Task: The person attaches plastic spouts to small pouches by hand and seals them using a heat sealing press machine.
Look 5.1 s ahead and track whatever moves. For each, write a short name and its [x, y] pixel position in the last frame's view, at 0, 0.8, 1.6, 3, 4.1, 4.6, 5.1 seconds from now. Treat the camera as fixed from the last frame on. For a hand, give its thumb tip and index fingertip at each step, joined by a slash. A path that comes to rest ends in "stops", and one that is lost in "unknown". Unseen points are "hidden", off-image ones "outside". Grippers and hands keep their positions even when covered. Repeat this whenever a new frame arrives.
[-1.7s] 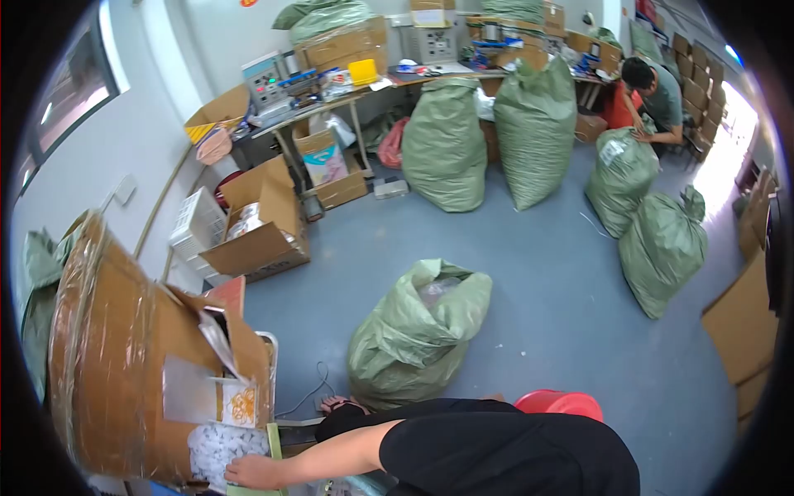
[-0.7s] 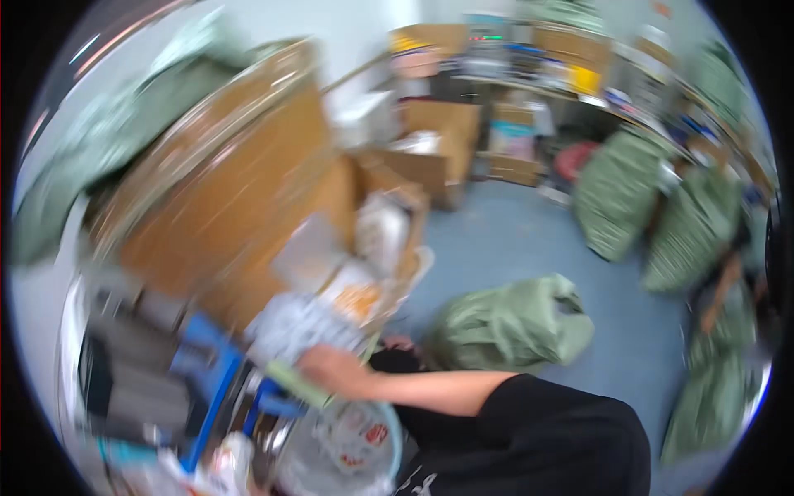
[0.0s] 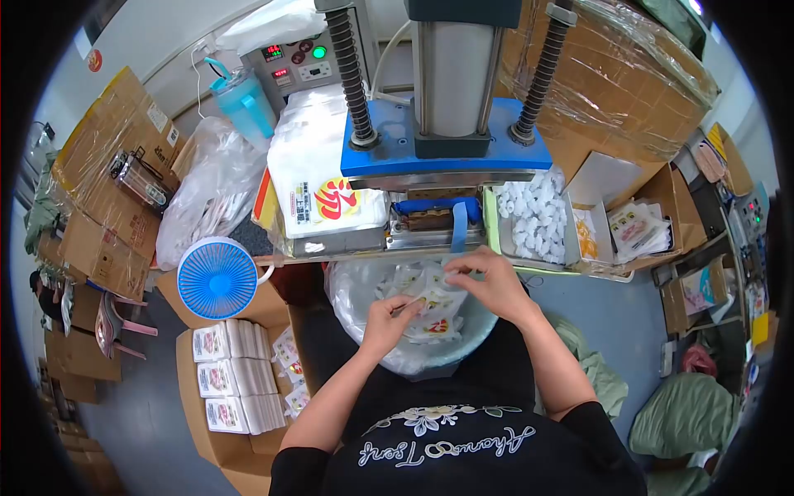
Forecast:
printed white pouch: [428, 304] [439, 265] [430, 312] hidden hidden hidden hidden
printed white pouch: [330, 198] [330, 198] [414, 272] [440, 255] hidden hidden hidden
printed white pouch: hidden hidden [331, 195] [350, 236] [435, 261] [439, 253] hidden
printed white pouch: hidden hidden hidden [329, 195] [329, 195] [335, 229] [434, 298]
left hand: [419, 302]/[419, 304] [426, 244]/[429, 247] [412, 289]/[411, 287] [355, 258]/[354, 254] [422, 235]/[424, 242] [341, 253]/[341, 244] [416, 300]/[416, 301]
right hand: [454, 279]/[451, 266] [513, 234]/[512, 225] [454, 252]/[451, 240] [500, 228]/[504, 221] [513, 235]/[514, 226] [527, 219]/[527, 217] [447, 261]/[447, 252]

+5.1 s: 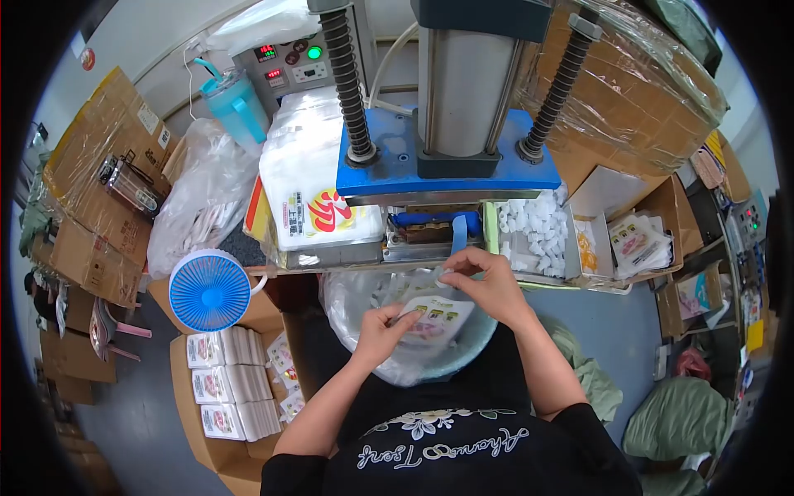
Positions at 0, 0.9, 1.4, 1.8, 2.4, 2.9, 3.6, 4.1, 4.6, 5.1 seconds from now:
printed white pouch: [433, 317] [445, 283] [440, 271] [440, 271] hidden hidden hidden hidden hidden hidden
printed white pouch: [326, 212] [326, 212] [325, 234] [404, 292] [434, 293] [438, 272] [438, 272] hidden hidden hidden
printed white pouch: hidden hidden hidden [325, 213] [325, 213] [325, 213] [407, 303] [429, 314] [435, 283] [436, 272]
printed white pouch: hidden hidden hidden hidden hidden hidden [325, 213] [325, 213] [325, 213] [341, 251]
white plastic spout: hidden hidden hidden [509, 243] [436, 233] hidden hidden hidden hidden hidden
white plastic spout: hidden hidden hidden hidden hidden hidden [428, 281] [449, 279] hidden hidden
left hand: [414, 316]/[414, 316] [426, 256]/[433, 260] [336, 271]/[334, 253] [413, 306]/[412, 307] [424, 274]/[429, 285] [378, 240]/[357, 216] [404, 311]/[402, 310] [423, 308]/[419, 311] [425, 254]/[430, 255] [342, 275]/[344, 262]
right hand: [447, 280]/[447, 270] [509, 261]/[512, 245] [532, 242]/[533, 225] [464, 260]/[462, 252] [469, 247]/[471, 222] [516, 246]/[511, 236] [436, 286]/[433, 274] [454, 282]/[452, 272] [508, 250]/[505, 237] [546, 229]/[538, 216]

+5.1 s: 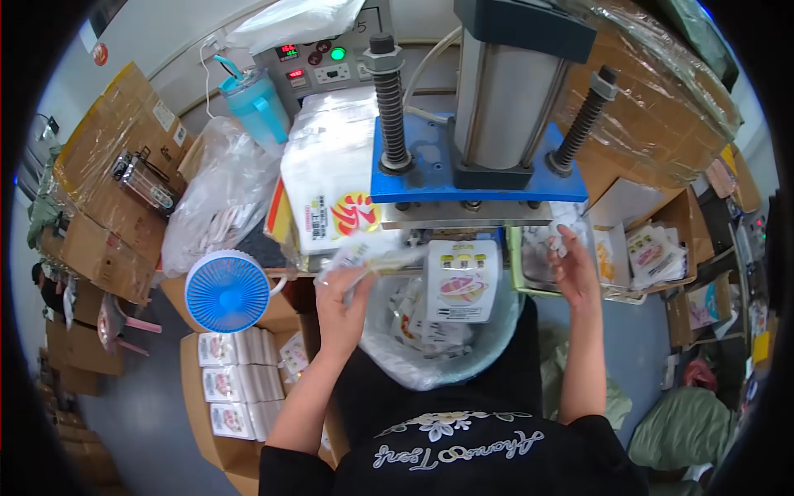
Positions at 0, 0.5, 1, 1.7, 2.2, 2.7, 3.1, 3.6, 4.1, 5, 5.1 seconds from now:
printed white pouch: [370, 258] [448, 308] [454, 301] [466, 293] [462, 277] [462, 277] hidden hidden hidden hidden hidden
printed white pouch: [347, 212] [347, 212] [347, 212] [347, 212] [355, 237] [434, 302] [452, 301] [462, 278] hidden hidden hidden
printed white pouch: hidden hidden hidden hidden hidden [352, 220] [352, 220] [352, 220] [400, 254] [467, 303] [470, 294]
white plastic spout: [558, 246] [540, 247] [516, 264] [461, 232] hidden hidden hidden hidden hidden hidden hidden
white plastic spout: hidden hidden hidden hidden hidden [467, 278] [460, 243] hidden hidden hidden hidden
left hand: [368, 281]/[370, 268] [440, 311]/[438, 313] [447, 308]/[443, 309] [455, 265]/[460, 270] [389, 284]/[372, 248] [431, 315]/[430, 315] [447, 290]/[448, 295] [402, 254]/[383, 229] unknown
right hand: [568, 239]/[560, 226] [531, 251]/[533, 240] [508, 265]/[508, 258] [559, 230]/[549, 226] [545, 240]/[539, 228] [475, 284]/[474, 270] [498, 266]/[499, 246] [524, 244]/[525, 241] unknown

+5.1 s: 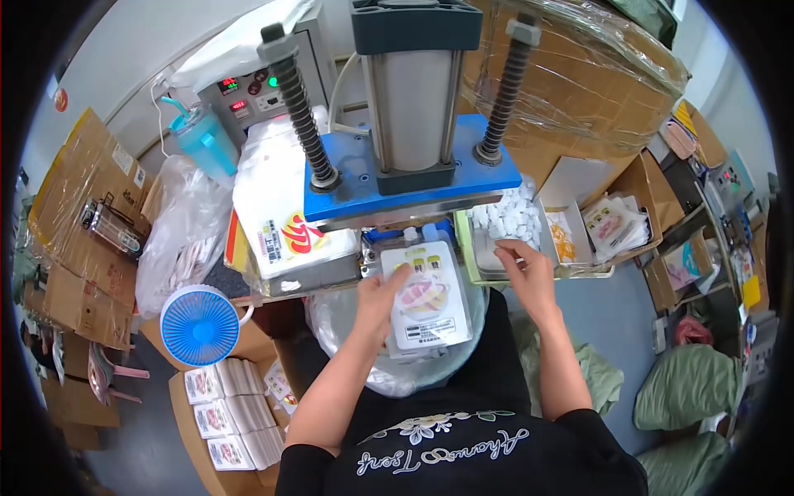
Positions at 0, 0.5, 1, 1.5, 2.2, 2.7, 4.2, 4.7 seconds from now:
printed white pouch: [424, 295] [417, 271] [417, 271] hidden hidden hidden hidden hidden
printed white pouch: [301, 236] [304, 245] [396, 301] [413, 322] [417, 276] [417, 276] hidden hidden
printed white pouch: hidden hidden [299, 234] [299, 234] [293, 244] [379, 298] [431, 280] [431, 280]
printed white pouch: hidden hidden hidden hidden hidden [300, 241] [300, 241] [390, 292]
white plastic spout: hidden hidden [463, 261] [420, 275] hidden hidden hidden hidden
left hand: [406, 267]/[410, 272] [349, 287]/[322, 255] [387, 314]/[387, 314] [402, 312]/[404, 316] [344, 272]/[314, 241] [390, 313]/[388, 312] [345, 274]/[319, 248] [377, 309]/[373, 310]
right hand: [500, 254]/[498, 243] [493, 255]/[493, 247] [462, 266]/[469, 252] [436, 282]/[435, 263] [494, 243]/[494, 239] [445, 259]/[439, 252] [487, 262]/[491, 249] [481, 257]/[483, 244]

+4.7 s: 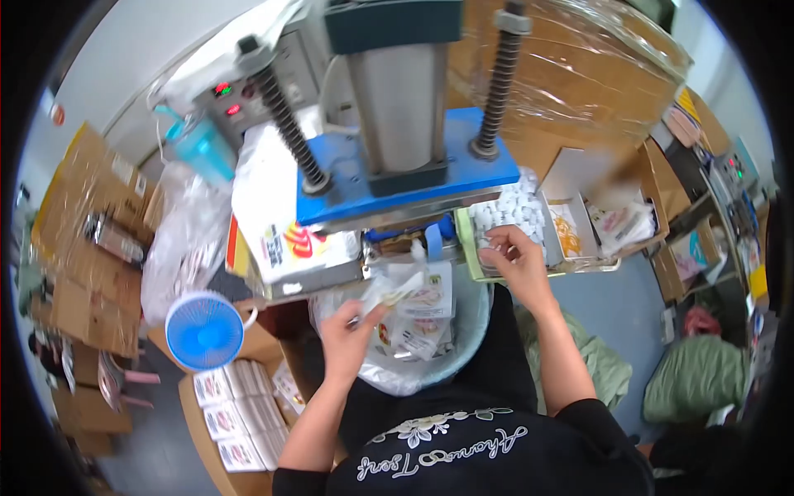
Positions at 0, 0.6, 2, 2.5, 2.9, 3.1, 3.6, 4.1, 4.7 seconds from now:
printed white pouch: [388, 294] [417, 309] hidden hidden hidden hidden hidden hidden hidden
printed white pouch: [301, 241] [301, 241] [420, 325] [423, 294] [427, 279] [427, 279] hidden hidden hidden
printed white pouch: hidden hidden [307, 246] [307, 246] [307, 246] [328, 261] [413, 321] [422, 297] [416, 273]
printed white pouch: hidden hidden hidden hidden hidden hidden [302, 241] [302, 241] [308, 258]
white plastic spout: [489, 253] [412, 247] hidden hidden hidden hidden hidden hidden hidden
left hand: [377, 311]/[373, 311] [404, 296]/[404, 300] [398, 330]/[386, 341] [398, 270]/[404, 277] [350, 276]/[320, 247] [332, 288]/[327, 282] [394, 321]/[376, 337] [401, 270]/[407, 276] [345, 292]/[318, 261]
right hand: [482, 254]/[484, 241] [443, 264]/[444, 240] [437, 306]/[435, 296] [492, 244]/[491, 233] [486, 251]/[483, 243] [495, 248]/[492, 236] [430, 298]/[424, 287] [489, 245]/[491, 227] [500, 236]/[510, 218]

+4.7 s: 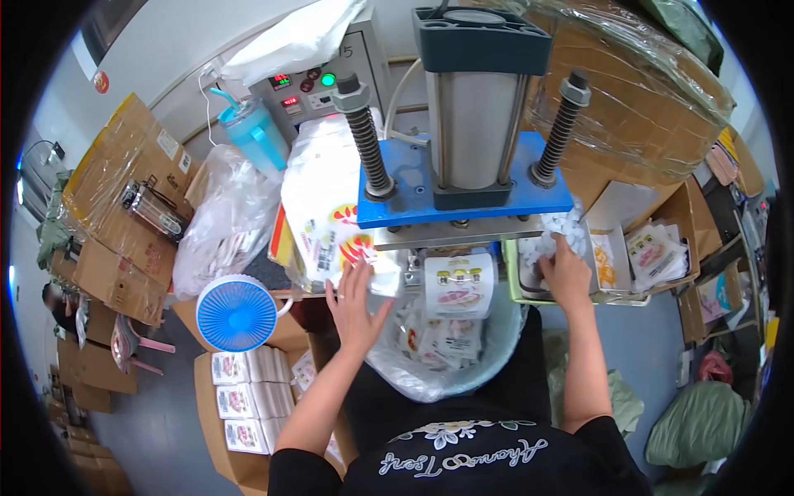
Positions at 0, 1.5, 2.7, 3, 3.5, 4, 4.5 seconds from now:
printed white pouch: [354, 258] [464, 305] hidden hidden hidden hidden hidden
printed white pouch: hidden [341, 230] [434, 337] [442, 327] [448, 312] [457, 292] [457, 292]
white plastic spout: hidden hidden [457, 301] [462, 296] [456, 257] hidden hidden
left hand: [386, 295]/[364, 262] [450, 279]/[456, 281] [424, 334]/[420, 335] [429, 330]/[430, 330] [438, 302]/[444, 308] [399, 252]/[402, 252] [364, 257]/[354, 226]
right hand: [542, 260]/[553, 243] [530, 261]/[536, 240] [470, 307]/[462, 295] [475, 300]/[467, 290] [506, 272]/[506, 252] [528, 273]/[532, 260] [542, 258]/[544, 248]

